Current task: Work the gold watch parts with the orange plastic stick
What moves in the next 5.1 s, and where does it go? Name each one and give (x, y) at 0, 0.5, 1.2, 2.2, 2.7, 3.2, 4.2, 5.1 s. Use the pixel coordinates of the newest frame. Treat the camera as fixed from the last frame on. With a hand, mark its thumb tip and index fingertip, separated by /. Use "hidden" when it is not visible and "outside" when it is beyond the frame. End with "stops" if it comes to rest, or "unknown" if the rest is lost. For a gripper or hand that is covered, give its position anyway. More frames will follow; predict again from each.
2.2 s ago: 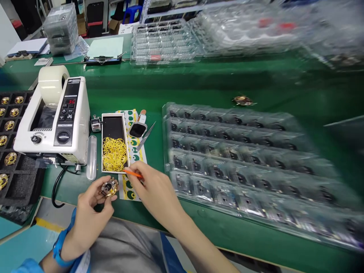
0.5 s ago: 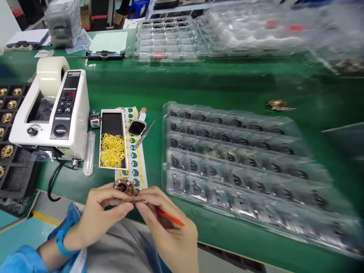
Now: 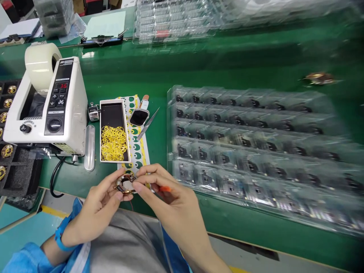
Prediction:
orange plastic stick: (164, 189) (158, 189) (145, 194) (158, 219) (153, 209) (150, 210) (152, 218) hidden
gold watch case: (126, 184) (126, 184) (122, 180) (119, 188) (120, 192) (120, 191) (117, 195) hidden
left hand: (123, 192)/(127, 169) (124, 191)/(127, 169) (129, 181)/(125, 173) (128, 189)/(115, 185) (122, 192)/(126, 183) (122, 190)/(125, 183) (128, 196)/(125, 197) (63, 178)/(72, 165)
right hand: (134, 180)/(132, 189) (132, 179)/(131, 188) (130, 179)/(126, 184) (134, 194)/(125, 195) (130, 193)/(124, 190) (129, 190)/(124, 189) (128, 196)/(132, 213) unknown

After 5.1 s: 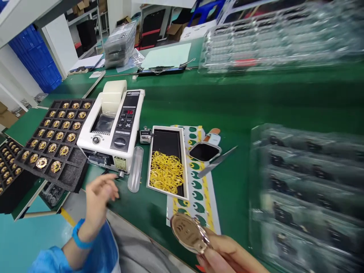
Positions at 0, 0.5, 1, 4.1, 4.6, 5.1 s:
orange plastic stick: hidden hidden (236, 251) outside outside outside
gold watch case: (64, 151) (64, 151) (64, 151) (163, 209) (167, 212) (166, 210)
piece of clear tape: hidden (124, 161) (194, 244) hidden hidden hidden
left hand: (119, 186)/(121, 177) (120, 169)/(123, 180) (193, 242)/(183, 257) (163, 202)/(166, 196) (161, 209)/(170, 199) (178, 214)/(169, 198)

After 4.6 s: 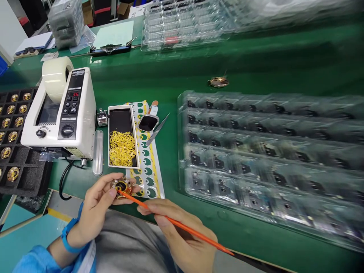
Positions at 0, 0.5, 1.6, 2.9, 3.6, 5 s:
orange plastic stick: (171, 221) (180, 235) (191, 227) (143, 205) (145, 159) (300, 147)
gold watch case: (121, 187) (122, 186) (123, 193) (130, 195) (114, 186) (159, 197)
left hand: (115, 187)/(122, 175) (127, 187)/(122, 174) (135, 196)/(125, 186) (128, 205)/(138, 181) (120, 195)/(119, 175) (157, 207)/(163, 190)
right hand: (152, 210)/(145, 208) (165, 229)/(157, 222) (184, 226)/(192, 224) (139, 192)/(133, 193) (143, 160)/(143, 167) (247, 153)/(250, 159)

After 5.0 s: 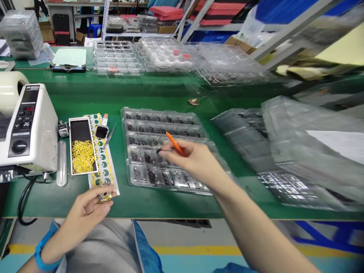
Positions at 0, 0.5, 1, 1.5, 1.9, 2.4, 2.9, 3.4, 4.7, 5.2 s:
orange plastic stick: (175, 144) (136, 219) (138, 194) (125, 189) (123, 189) (115, 196) (109, 197) (117, 213) (123, 224) (128, 209)
gold watch case: (105, 194) (102, 192) (97, 191) (101, 193) (100, 193) (98, 190) (94, 192) (95, 200) (95, 209) (89, 201)
small dark watch module: (160, 151) (105, 207) (110, 194) (101, 194) (100, 192) hidden hidden hidden hidden hidden
left hand: (110, 203)/(115, 188) (106, 197)/(101, 213) (97, 197)/(99, 174) (98, 202)/(100, 179) (98, 200)/(102, 179) (103, 189)/(102, 182) (97, 193)/(97, 194) (101, 197)/(94, 190) (100, 207)/(95, 205) (94, 199)/(98, 199)
right hand: (157, 151)/(160, 154) (124, 196)/(108, 203) (115, 189)/(113, 196) (104, 190)/(105, 198) (104, 188)/(105, 195) (103, 188)/(101, 195) (102, 191)/(99, 192) (101, 196)/(96, 195) (106, 204)/(99, 209) (101, 195)/(108, 216)

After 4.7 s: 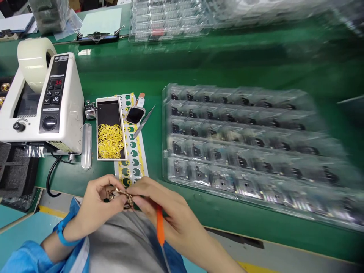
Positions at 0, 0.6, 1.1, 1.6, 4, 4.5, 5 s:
orange plastic stick: (160, 224) (166, 207) hidden hidden (189, 34) (183, 78) (176, 138)
gold watch case: (121, 197) (115, 188) hidden hidden (155, 70) stops
gold watch case: hidden hidden outside outside (6, 137) outside (112, 178)
piece of clear tape: (33, 152) (33, 152) (33, 152) (66, 150) hidden hidden hidden
left hand: (127, 197)/(121, 194) (120, 187)/(125, 188) (52, 174)/(68, 163) (57, 162)/(61, 171) (12, 138)/(10, 138) outside (110, 174)/(113, 159)
right hand: (137, 196)/(128, 200) (131, 185)/(136, 207) unknown

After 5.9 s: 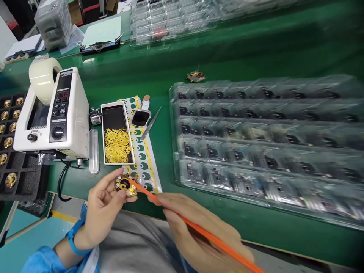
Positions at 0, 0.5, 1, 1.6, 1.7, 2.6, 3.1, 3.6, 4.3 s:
orange plastic stick: (185, 221) (153, 223) (156, 230) (161, 237) (160, 237) (175, 239) (168, 182) (269, 111) (223, 165)
gold watch case: (125, 186) (125, 186) (123, 188) (123, 190) (122, 189) (120, 182) (100, 177) (99, 179) (130, 190)
left hand: (127, 188)/(124, 168) (126, 184)/(127, 171) (135, 187)/(129, 183) (131, 190)/(129, 185) (129, 191)/(128, 186) (121, 191)/(122, 171) (105, 183)/(100, 166) (103, 184)/(98, 168) (137, 198)/(138, 182)
right hand: (160, 206)/(152, 201) (149, 214)/(131, 208) unknown

